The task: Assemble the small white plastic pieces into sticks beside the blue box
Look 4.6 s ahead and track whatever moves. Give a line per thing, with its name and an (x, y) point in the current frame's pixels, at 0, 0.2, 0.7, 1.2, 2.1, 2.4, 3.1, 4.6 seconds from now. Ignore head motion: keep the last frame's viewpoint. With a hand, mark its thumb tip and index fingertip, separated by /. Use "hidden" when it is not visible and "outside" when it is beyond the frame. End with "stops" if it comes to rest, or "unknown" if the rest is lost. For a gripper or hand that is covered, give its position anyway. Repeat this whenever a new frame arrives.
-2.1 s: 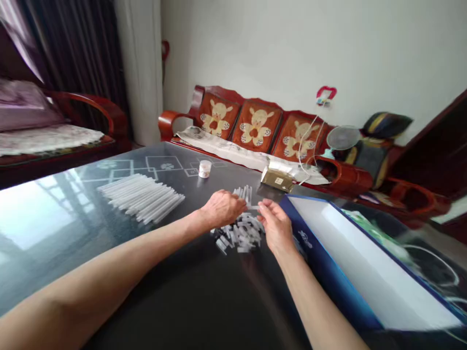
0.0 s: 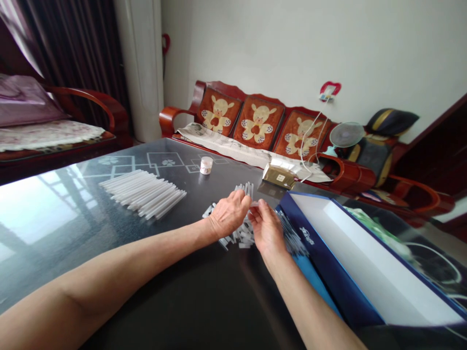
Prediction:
white plastic pen barrel: (252, 204) (252, 202) (238, 202) (233, 199) hidden hidden hidden hidden
left hand: (247, 206)/(244, 207) (250, 205)/(246, 207) (243, 196)/(240, 201) (238, 195)/(239, 199) unknown
right hand: (261, 199)/(262, 204) (260, 199)/(262, 200) (266, 205)/(267, 198) (244, 217)/(240, 209) (244, 218)/(243, 212) (244, 218)/(243, 213) (249, 215)/(246, 214) (251, 215)/(247, 213)

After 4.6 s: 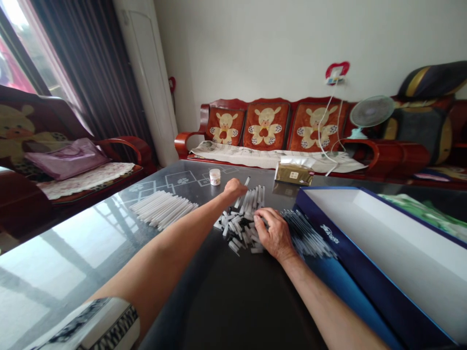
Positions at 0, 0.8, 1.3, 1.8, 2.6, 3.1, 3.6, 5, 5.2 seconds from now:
white plastic pen barrel: (243, 190) (234, 210) (231, 213) (229, 211) (230, 212) (230, 212) (229, 211) (225, 209) (223, 204)
left hand: (244, 190)/(242, 192) (252, 216)/(251, 211) (253, 217)/(248, 217) (251, 215)/(246, 215) (251, 217)/(247, 216) (251, 217)/(247, 216) (250, 215)/(245, 215) (251, 216)/(248, 213) (241, 207)/(248, 203)
right hand: (258, 217)/(254, 216) (263, 212)/(261, 215) (260, 213)/(259, 215) (258, 217)/(258, 210) (260, 215)/(256, 215) (260, 215)/(257, 214) (263, 215)/(260, 212) (256, 218)/(249, 213) (267, 212)/(262, 210)

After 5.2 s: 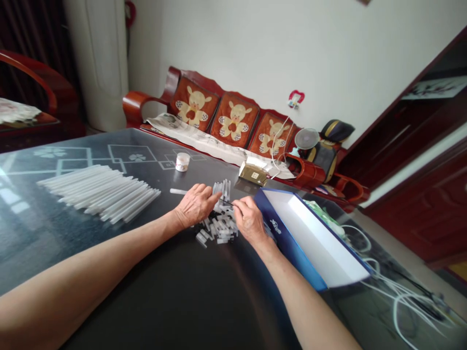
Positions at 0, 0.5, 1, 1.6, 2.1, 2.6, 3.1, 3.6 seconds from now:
white plastic pen barrel: (194, 194) (199, 181) (218, 190) (223, 198) (225, 199) (228, 200) (214, 196) (212, 196)
left hand: (214, 200)/(220, 196) (196, 157)/(197, 154) (206, 171)/(205, 169) (220, 199)/(214, 205) (221, 203)/(217, 204) (231, 199)/(226, 205) (221, 191)/(217, 197) (216, 192)/(213, 198)
right hand: (237, 207)/(232, 204) (262, 215)/(261, 216) (229, 192)/(228, 196) (232, 195)/(236, 191) (236, 192)/(235, 198) (247, 188)/(245, 188) (235, 198)/(234, 195) (218, 209)/(215, 204)

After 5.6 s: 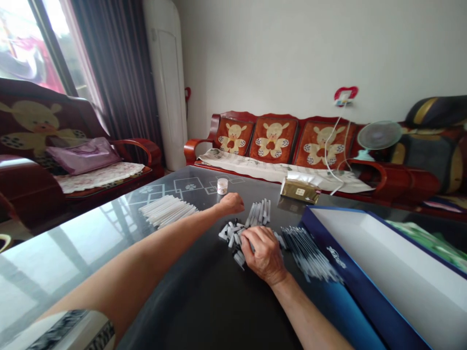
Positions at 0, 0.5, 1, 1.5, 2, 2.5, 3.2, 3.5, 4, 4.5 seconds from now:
left hand: (240, 209)/(241, 208) (249, 213)/(248, 212) unknown
right hand: (245, 237)/(242, 237) (245, 236)/(243, 237) (252, 231)/(246, 228) (274, 216)/(271, 214) (271, 216)/(269, 219) (262, 219)/(260, 220) (261, 222)/(259, 223) (260, 223)/(260, 217) (261, 223)/(261, 219) (261, 224)/(260, 223)

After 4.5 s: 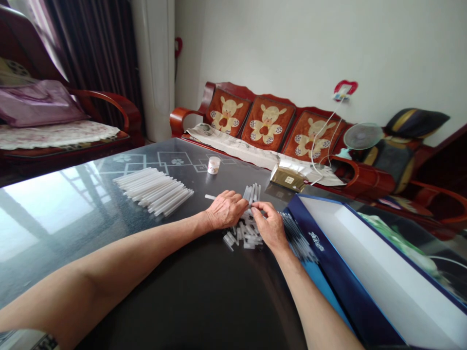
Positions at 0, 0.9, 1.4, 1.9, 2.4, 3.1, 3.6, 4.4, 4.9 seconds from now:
white plastic pen barrel: (227, 201) (226, 202) (222, 201) (221, 198) (227, 164) (240, 190) (252, 199) (257, 200) (244, 198)
left hand: (246, 207)/(241, 208) (246, 208)/(241, 208) (245, 206)/(243, 203) (247, 208)/(243, 204) (232, 169)/(237, 161) (231, 171)/(229, 168) (246, 198)/(241, 203) (253, 204)/(250, 206) (251, 195)/(247, 202)
right hand: (254, 208)/(252, 207) (258, 208)/(255, 208) (266, 204)/(264, 205) (251, 210)/(246, 203) (291, 216)/(288, 215) (258, 198)/(253, 201) (265, 199)/(270, 196) (268, 196)/(267, 199) (290, 194)/(288, 192)

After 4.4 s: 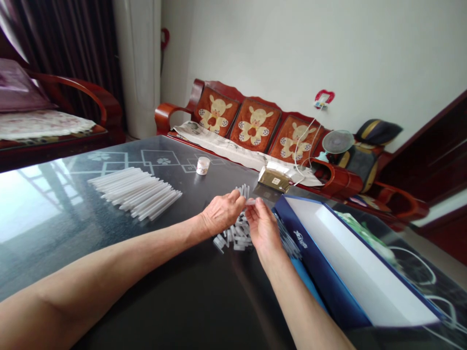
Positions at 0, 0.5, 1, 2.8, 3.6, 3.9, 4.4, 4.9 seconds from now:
white plastic pen barrel: (247, 201) (234, 200) (229, 198) hidden hidden hidden hidden hidden
left hand: (243, 206)/(240, 208) (241, 197)/(237, 204) (237, 193)/(231, 201) (146, 165)/(140, 171) (230, 196)/(230, 195) (233, 194)/(229, 191) (240, 196)/(238, 196) (242, 205)/(241, 201)
right hand: (257, 197)/(257, 201) (278, 196)/(276, 193) (259, 210)/(257, 207) (262, 213)/(254, 206) (262, 212)/(254, 205) (261, 212)/(253, 205) (267, 206)/(261, 199) (258, 201)/(252, 207)

